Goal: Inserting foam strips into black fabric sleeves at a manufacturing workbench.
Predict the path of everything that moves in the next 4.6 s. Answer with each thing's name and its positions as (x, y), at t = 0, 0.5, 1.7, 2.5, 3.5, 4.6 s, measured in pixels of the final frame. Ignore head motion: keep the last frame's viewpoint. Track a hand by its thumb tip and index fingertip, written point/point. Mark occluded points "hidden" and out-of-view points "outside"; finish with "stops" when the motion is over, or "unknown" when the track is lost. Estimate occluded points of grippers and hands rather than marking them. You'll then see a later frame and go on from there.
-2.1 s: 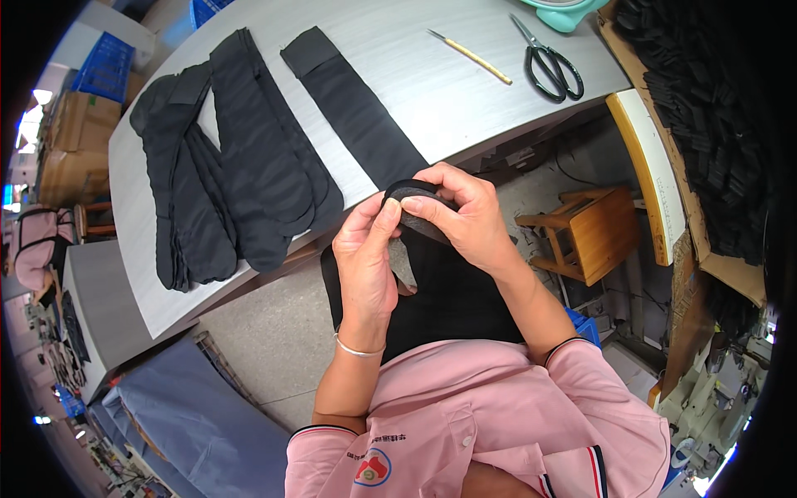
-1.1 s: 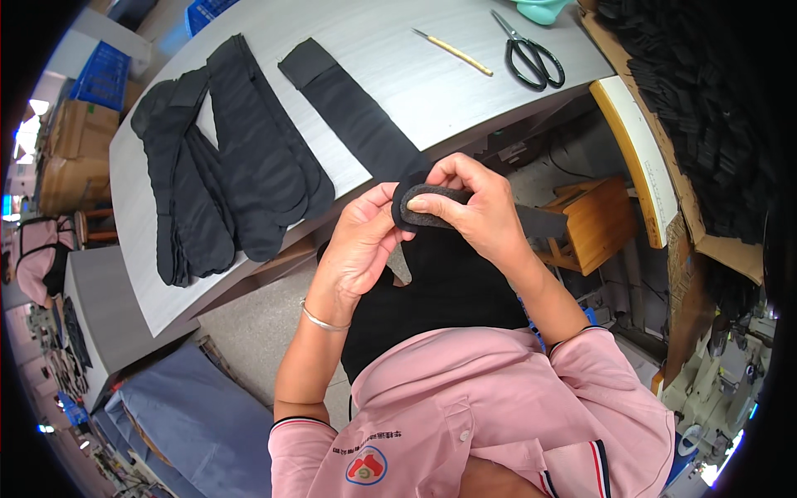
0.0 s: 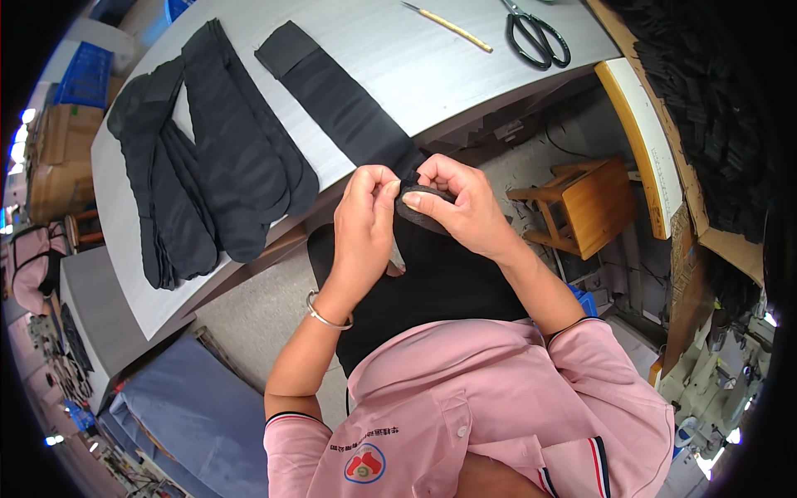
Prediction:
black fabric sleeve: (344, 110) (345, 114) (354, 122) (363, 120) (368, 129) (382, 131)
gray foam strip: (430, 222) (429, 221) (467, 216) (464, 228) (466, 242) (481, 217)
left hand: (393, 184)/(392, 182) (401, 193)/(399, 193) (427, 199)/(428, 202) (418, 179)/(445, 183) (462, 203)/(472, 206) (439, 204)/(438, 221)
right hand: (411, 200)/(423, 193) (419, 201)/(432, 191) (446, 172)/(451, 165) (455, 192)/(462, 186) (461, 209)/(464, 198) (465, 197)/(473, 200)

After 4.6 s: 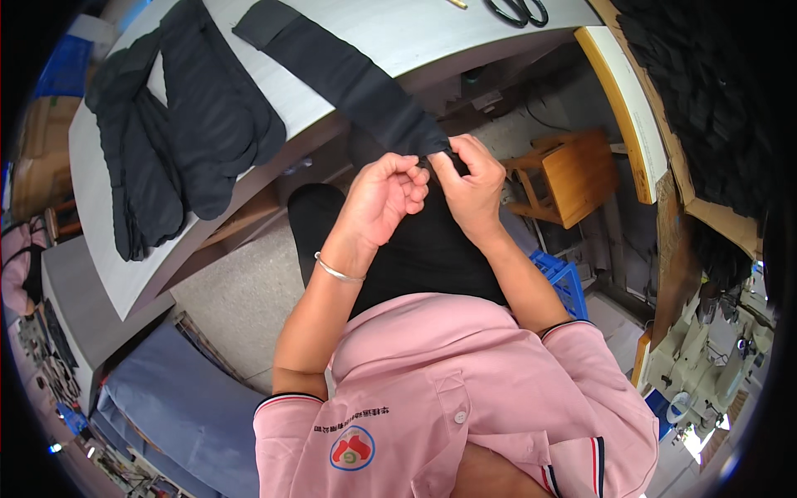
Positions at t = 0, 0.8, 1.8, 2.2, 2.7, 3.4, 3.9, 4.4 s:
black fabric sleeve: (352, 82) (349, 81) (339, 80) (348, 68) (358, 69) (356, 70) (353, 74) (324, 65)
gray foam strip: (456, 168) (441, 188) (441, 182) (439, 178) (460, 179) (457, 160) (451, 166) (429, 158)
left hand: (412, 155)/(411, 172) (433, 140)/(451, 144) (430, 130)/(444, 131) (419, 124)/(445, 130) (421, 122)/(445, 129) (427, 125)/(448, 127) (411, 118)/(438, 126) (377, 100)/(415, 108)
right hand: (439, 148)/(447, 151) (436, 154)/(446, 143) (430, 152)/(438, 120) (430, 136)/(442, 134) (451, 206)/(444, 157) (466, 179)/(440, 142) (438, 184)/(420, 142) (442, 176)/(408, 136)

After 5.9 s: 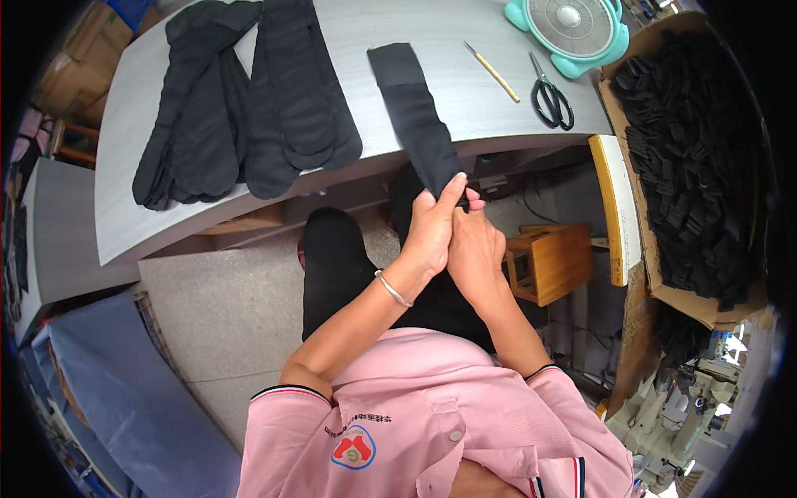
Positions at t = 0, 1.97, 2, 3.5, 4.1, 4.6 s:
gray foam strip: (461, 207) (460, 252) (459, 254) (450, 229) (451, 211) (453, 207)
left hand: (458, 170)/(468, 183) (423, 140)/(446, 155) (422, 141)/(446, 157) (435, 139)/(450, 146) (456, 171)/(462, 181) (455, 161)/(462, 169)
right hand: (448, 229)/(452, 217) (516, 294)/(508, 269) (553, 327)/(541, 314) (456, 278)/(473, 227) (445, 236)/(445, 195) (449, 220)/(449, 198)

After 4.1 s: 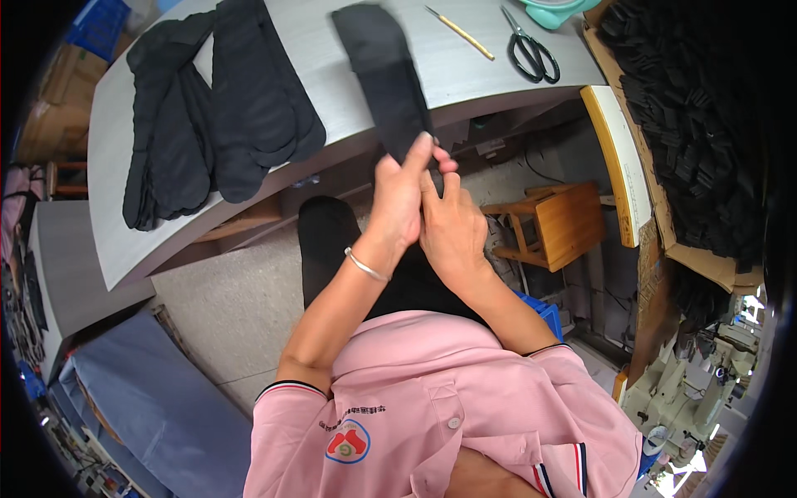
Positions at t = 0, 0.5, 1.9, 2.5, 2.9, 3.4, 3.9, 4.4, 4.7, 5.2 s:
black fabric sleeve: (390, 85) (386, 100) (375, 87) (387, 95) (387, 93) (401, 88) (403, 104) (401, 104) (404, 119) (400, 120)
gray foam strip: (433, 184) (434, 180) (422, 177) (427, 177) (421, 191) (424, 190) (416, 209) (418, 210) (425, 246) (413, 230)
left hand: (430, 142)/(440, 151) (425, 132)/(436, 139) (412, 117)/(426, 131) (424, 128)/(434, 140) (415, 119)/(429, 129) (429, 126)/(438, 133) (357, 142)/(434, 146) (403, 129)/(437, 139) (427, 177)/(443, 183) (351, 159)/(429, 159)
right hand: (433, 210)/(425, 168) (434, 194)/(430, 171) (429, 193)/(420, 157) (428, 193)/(431, 180) (436, 88)/(434, 90) (375, 31)/(380, 44) (376, 29)/(385, 44) stops

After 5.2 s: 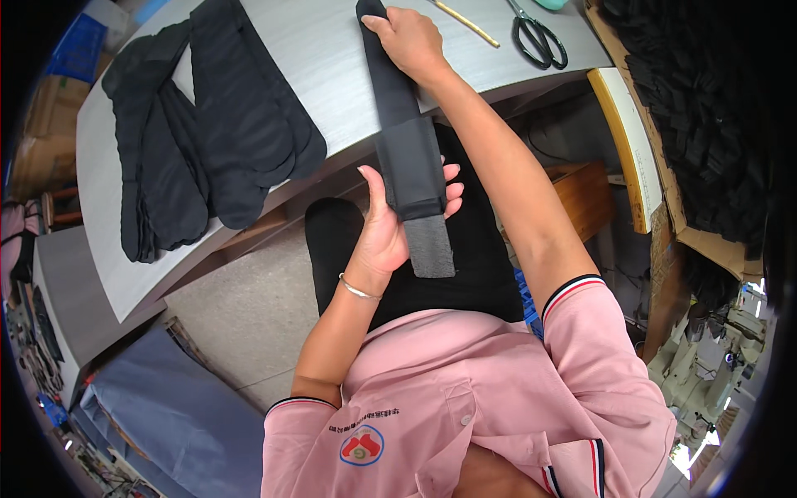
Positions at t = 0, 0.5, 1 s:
left hand: (354, 167)/(437, 159) (417, 162)/(440, 162) (424, 171)/(445, 169)

